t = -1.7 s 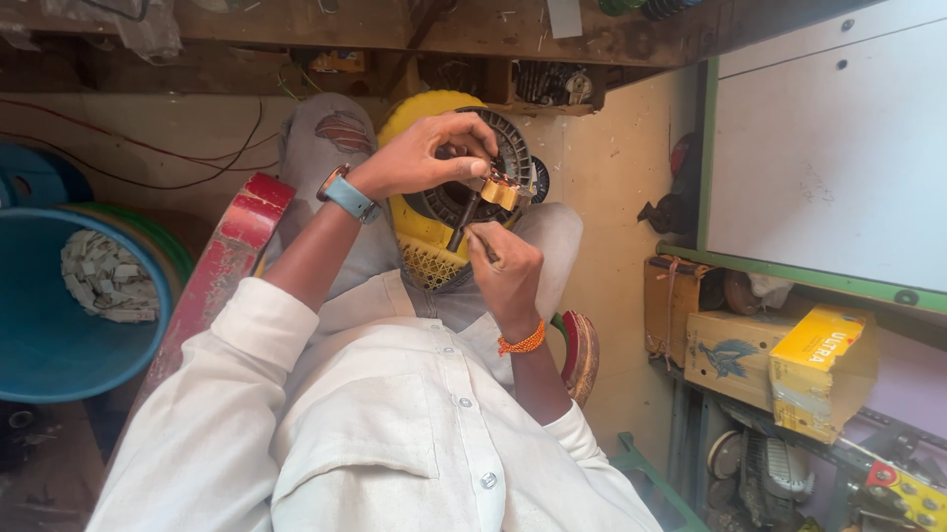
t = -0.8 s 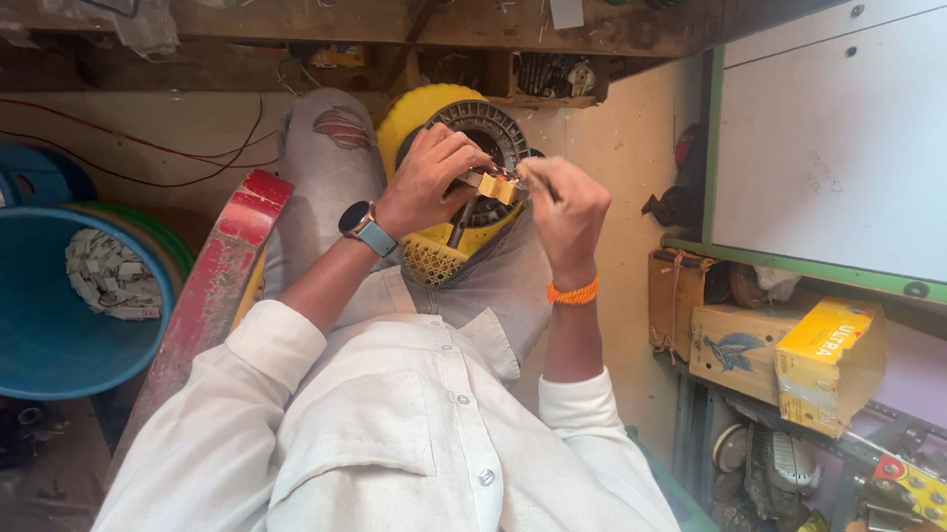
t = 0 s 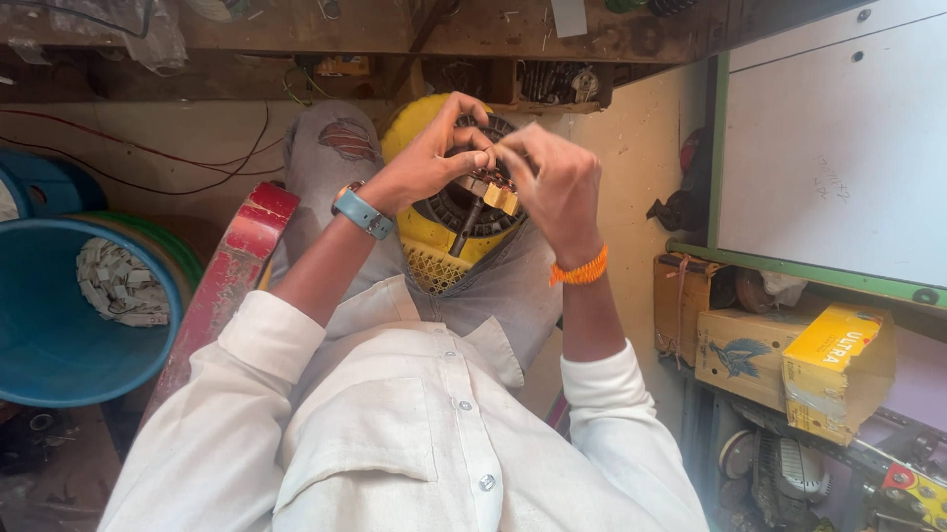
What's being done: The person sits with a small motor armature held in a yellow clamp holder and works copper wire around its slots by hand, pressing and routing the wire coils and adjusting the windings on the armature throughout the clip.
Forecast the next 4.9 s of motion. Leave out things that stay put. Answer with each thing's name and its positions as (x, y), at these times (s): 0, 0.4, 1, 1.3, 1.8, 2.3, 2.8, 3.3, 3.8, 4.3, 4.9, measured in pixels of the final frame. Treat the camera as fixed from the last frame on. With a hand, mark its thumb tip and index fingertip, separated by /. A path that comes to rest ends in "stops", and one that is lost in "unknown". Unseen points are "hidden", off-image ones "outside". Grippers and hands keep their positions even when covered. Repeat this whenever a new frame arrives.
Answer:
thin copper wire: (494, 154) (489, 212) (477, 216) (482, 223) (462, 240) (517, 212) (503, 180) (512, 153) (504, 148) (486, 203) (494, 216)
left hand: (492, 156)/(488, 124) (489, 179)/(487, 159) (485, 178)/(485, 156) (486, 177)/(485, 157) (480, 209)/(484, 166) (467, 198)/(491, 178) (471, 199)/(492, 181) (465, 202)/(489, 184) (489, 159)/(479, 110) (496, 173)/(505, 143) (492, 175)/(498, 148)
right hand: (502, 144)/(509, 147) (487, 220)/(497, 221) (473, 227)/(478, 226) (481, 232)/(487, 235) (456, 245)/(455, 245) (523, 215)/(531, 219) (507, 181)/(516, 175) (517, 136)/(530, 139) (497, 107)/(513, 109) (491, 212)/(503, 216) (501, 221)/(507, 225)

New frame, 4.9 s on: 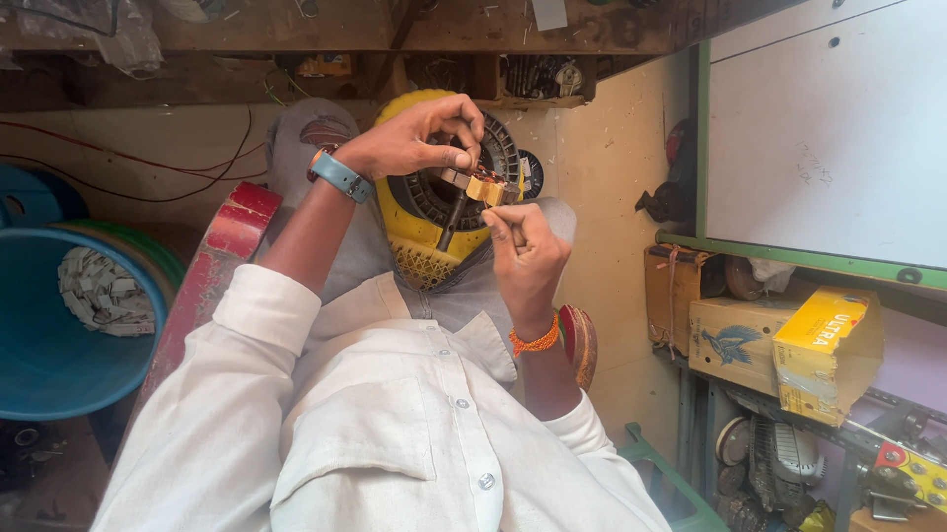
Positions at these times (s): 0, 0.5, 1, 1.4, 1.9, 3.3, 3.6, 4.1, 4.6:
thin copper wire: (484, 208) (464, 226) (502, 230) (521, 182) (485, 140) (479, 215) (446, 238) (510, 187) (488, 139)
left hand: (479, 166)/(485, 140) (475, 168)/(475, 147) (461, 187)/(481, 166) (458, 186)/(480, 168) (474, 161)/(469, 123) (483, 163)/(476, 144) (470, 210)/(480, 167) (457, 191)/(478, 167) (462, 196)/(478, 165)
right hand: (490, 213)/(497, 217) (459, 229)/(462, 231) (510, 234)/(507, 229) (531, 188)/(534, 181) (486, 115)/(488, 113) (480, 225)/(478, 224) (442, 246)/(439, 243) (520, 196)/(526, 192) (494, 124)/(495, 122)

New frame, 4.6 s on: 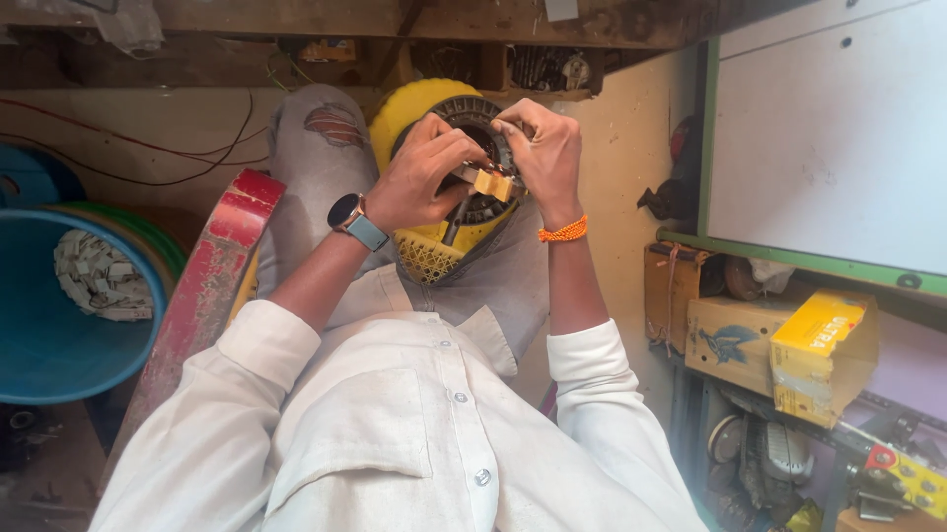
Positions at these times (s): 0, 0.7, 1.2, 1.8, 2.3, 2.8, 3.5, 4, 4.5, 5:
thin copper wire: (493, 134) (492, 136) (468, 209) (527, 211) (519, 193) (532, 196) (512, 129) (487, 112) (483, 194) (449, 235)
left hand: (464, 191)/(482, 161) (481, 152)/(497, 91) (487, 164)/(492, 142) (462, 184)/(481, 161) (464, 184)/(483, 160) (464, 182)/(482, 162) (468, 185)/(487, 164) (487, 137)/(473, 92) (487, 155)/(484, 136) (470, 201)/(483, 166)
right hand: (499, 119)/(500, 117) (500, 127)/(506, 125) (468, 218)/(467, 215) (542, 218)/(543, 213) (533, 201)/(535, 198) (550, 202)/(549, 199) (525, 113)/(532, 118) (490, 90)/(494, 91) (485, 200)/(492, 201) (443, 243)/(444, 242)

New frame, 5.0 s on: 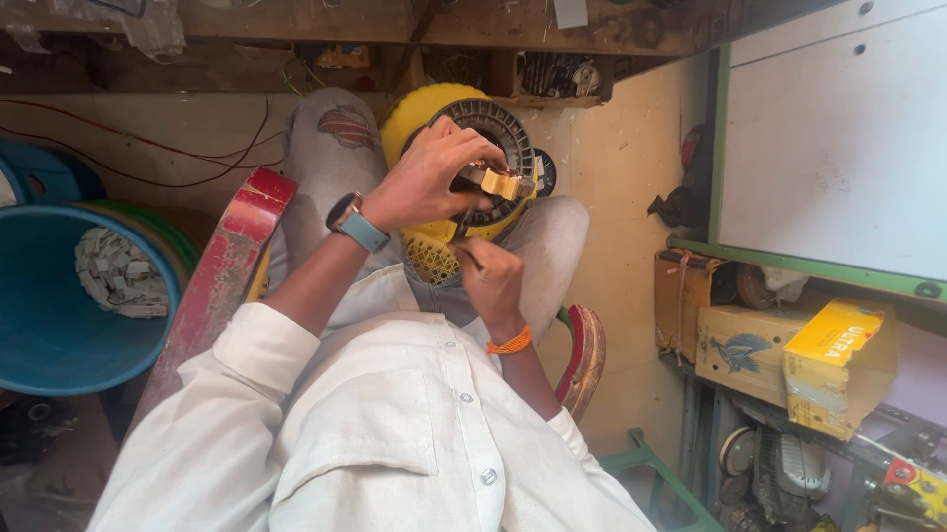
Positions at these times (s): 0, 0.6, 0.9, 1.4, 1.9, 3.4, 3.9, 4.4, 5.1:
thin copper wire: (459, 236) (517, 168) (505, 136) (495, 120) (491, 201) (506, 136) (498, 155) (482, 217) (530, 205)
left hand: (479, 202)/(493, 167) (477, 188)/(494, 166) (477, 192)/(493, 168) (478, 175)/(484, 123) (484, 189)/(496, 134) (486, 195)/(495, 146) (502, 149)/(490, 120) (491, 167)/(483, 141) (476, 193)/(496, 172)
right hand: (452, 245)/(454, 243) (527, 168)/(531, 166) (512, 118)/(519, 119) (503, 102)/(510, 104) (496, 207)/(504, 206) (505, 108)/(517, 103) (505, 154)/(515, 151) (480, 228)/(490, 228) (540, 210)/(549, 215)

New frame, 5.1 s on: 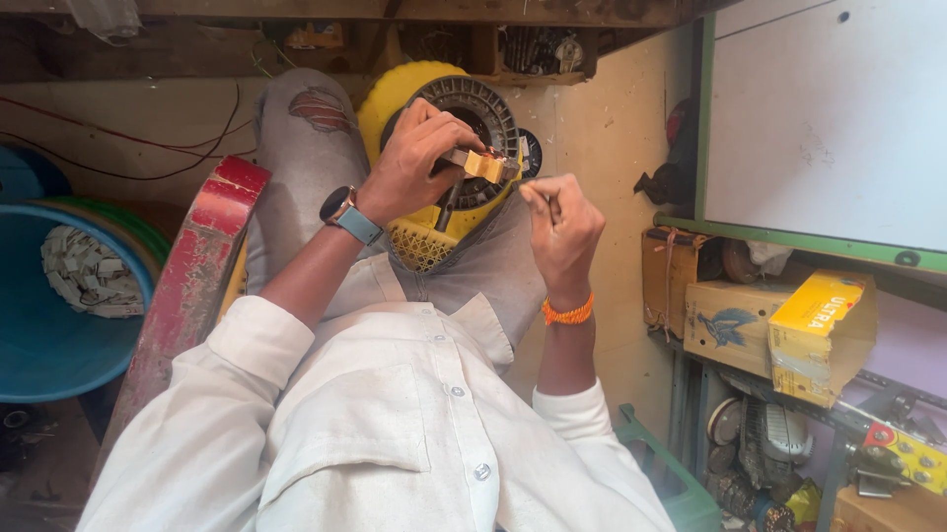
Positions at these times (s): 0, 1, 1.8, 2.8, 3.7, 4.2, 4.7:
small motor armature with shaft and yellow insulation: (478, 166) (480, 161) (472, 156) (438, 116) (458, 148) stops
thin copper wire: (516, 183) (475, 110) hidden hidden hidden hidden hidden
left hand: (460, 173)/(479, 150) (472, 130)/(466, 73) (466, 195)/(478, 141) (442, 129)/(467, 95) unknown
right hand: (527, 188)/(536, 193) (476, 90)/(493, 95) (426, 220)/(435, 217) (438, 174)/(449, 153) (736, 482)/(750, 464) unknown

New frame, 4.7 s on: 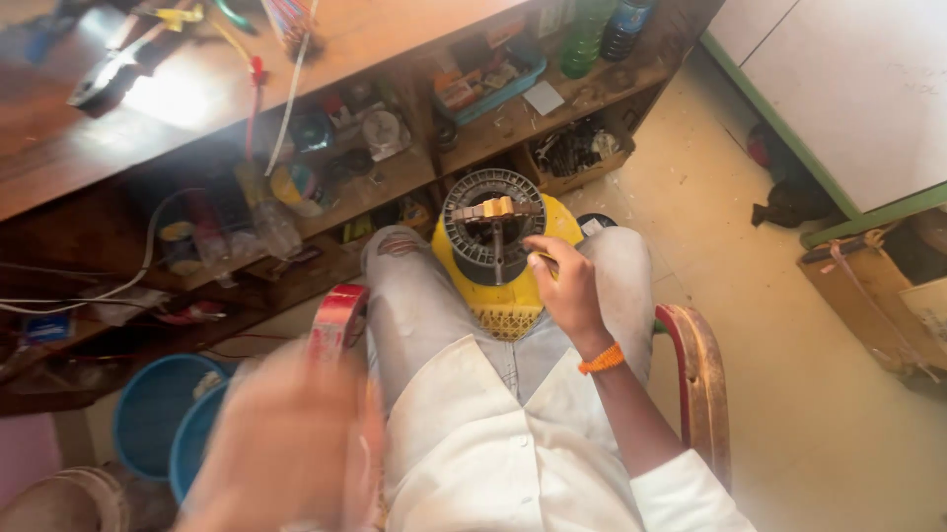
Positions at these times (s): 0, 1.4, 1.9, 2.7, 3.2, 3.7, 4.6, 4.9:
small motor armature with shaft and yellow insulation: (496, 210) (499, 207) (499, 217) (509, 257) (527, 250) (519, 246) stops
thin copper wire: hidden hidden (495, 185) (497, 203) (517, 183) (501, 164) (534, 312) hidden
dark slotted metal stator ring: (493, 217) (493, 217) (493, 217) (497, 242) (517, 241) (503, 242) stops
left hand: (313, 444)/(226, 449) (502, 214)/(499, 189) (505, 221)/(496, 204) (504, 269)/(503, 244) (521, 267)/(523, 238) (503, 207)/(502, 168) (502, 232)/(511, 222) (497, 245)/(503, 236)
right hand: (532, 256)/(528, 237) (549, 244)/(544, 253) (492, 164)/(489, 164) (482, 178)/(474, 167) (497, 140)/(491, 127) (474, 110)/(470, 85) (563, 374)/(546, 360) (581, 294)/(575, 274)

